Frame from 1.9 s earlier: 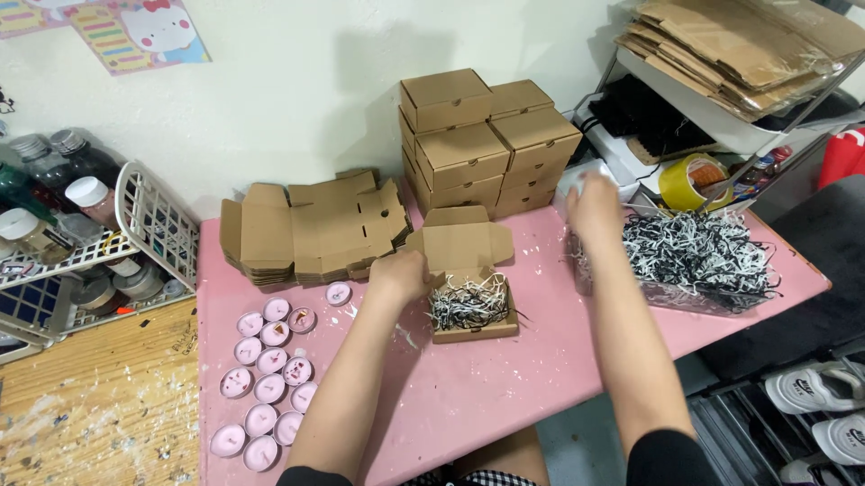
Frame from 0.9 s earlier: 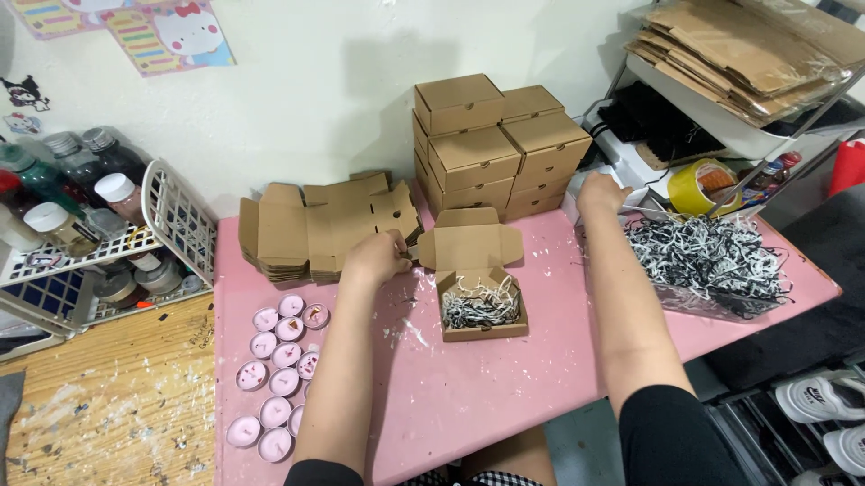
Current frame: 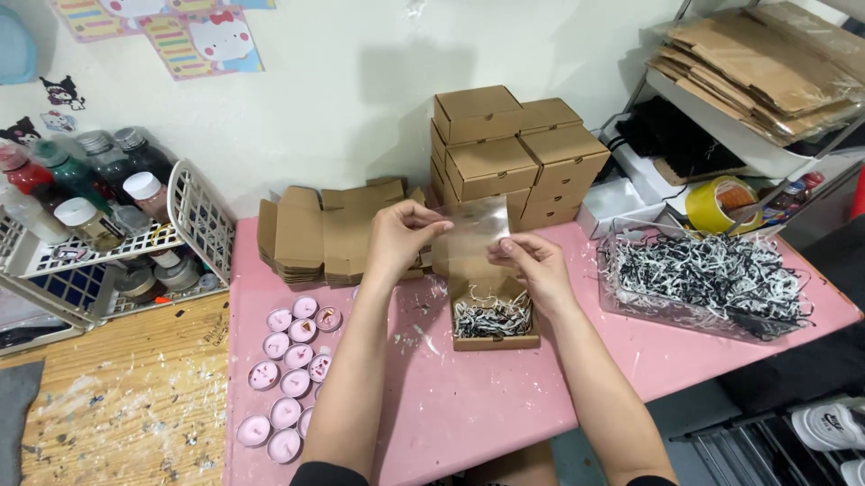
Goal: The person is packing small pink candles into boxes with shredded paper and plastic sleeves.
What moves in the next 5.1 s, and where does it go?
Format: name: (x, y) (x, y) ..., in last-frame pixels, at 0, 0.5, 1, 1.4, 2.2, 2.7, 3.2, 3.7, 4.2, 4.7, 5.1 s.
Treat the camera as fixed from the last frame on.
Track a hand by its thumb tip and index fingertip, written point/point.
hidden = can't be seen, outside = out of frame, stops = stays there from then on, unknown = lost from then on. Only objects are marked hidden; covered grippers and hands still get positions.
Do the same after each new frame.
clear plastic sleeve: (476, 234) (462, 253) (443, 302) (445, 331) (462, 333) (463, 337) (452, 314) (368, 242) (366, 240) (431, 298) (438, 297)
small pink tealight candle: (361, 291) (361, 291) (361, 291) (361, 291) (361, 291) (361, 291) (361, 291) (361, 291) (372, 302) (434, 234) (447, 249)
left hand: (447, 225)/(437, 222) (447, 244)/(433, 233) (457, 259)/(471, 239) (457, 281)/(465, 274) (471, 294)/(477, 289) (475, 288)/(473, 295) (452, 277)/(445, 279) (372, 232)/(359, 233) (370, 236)/(356, 234) (439, 285)/(431, 279) (447, 281)/(442, 276)
right hand: (512, 240)/(498, 236) (501, 251)/(501, 242) (489, 274)/(487, 251) (482, 288)/(476, 267) (489, 301)/(491, 301) (507, 302)/(494, 302) (486, 287)/(467, 266) (386, 319)/(390, 289) (370, 313)/(388, 289) (449, 247)/(430, 218) (475, 256)/(433, 241)

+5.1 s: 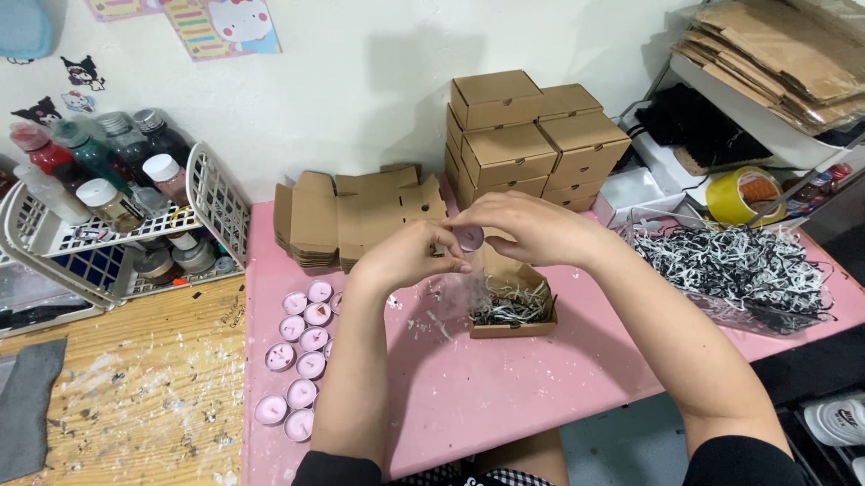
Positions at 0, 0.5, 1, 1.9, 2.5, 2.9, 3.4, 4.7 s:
brown cardboard box with shredded paper: (512, 300) (512, 300) (512, 300) (512, 300) (512, 300) (512, 300) (512, 295) (498, 275)
clear plastic sleeve: (457, 286) (478, 286) (480, 265) (510, 275) (498, 300) (499, 306) (499, 306) (478, 272)
small pink tealight candle: (469, 238) (481, 240) (483, 286) (534, 276) (515, 303) (514, 306) (514, 306) (493, 270)
left hand: (466, 271)/(460, 265) (480, 269)/(470, 266) (480, 252)/(468, 252) (484, 272)/(477, 258) (463, 301)/(457, 279) (467, 303)/(450, 278) (475, 289)/(458, 299) (473, 301)/(421, 242)
right hand: (495, 245)/(454, 229) (488, 240)/(469, 219) (501, 214)/(490, 201) (542, 257)/(537, 244) (514, 287)/(515, 276) (526, 297)/(531, 273) (531, 281)/(521, 275) (529, 247)/(517, 237)

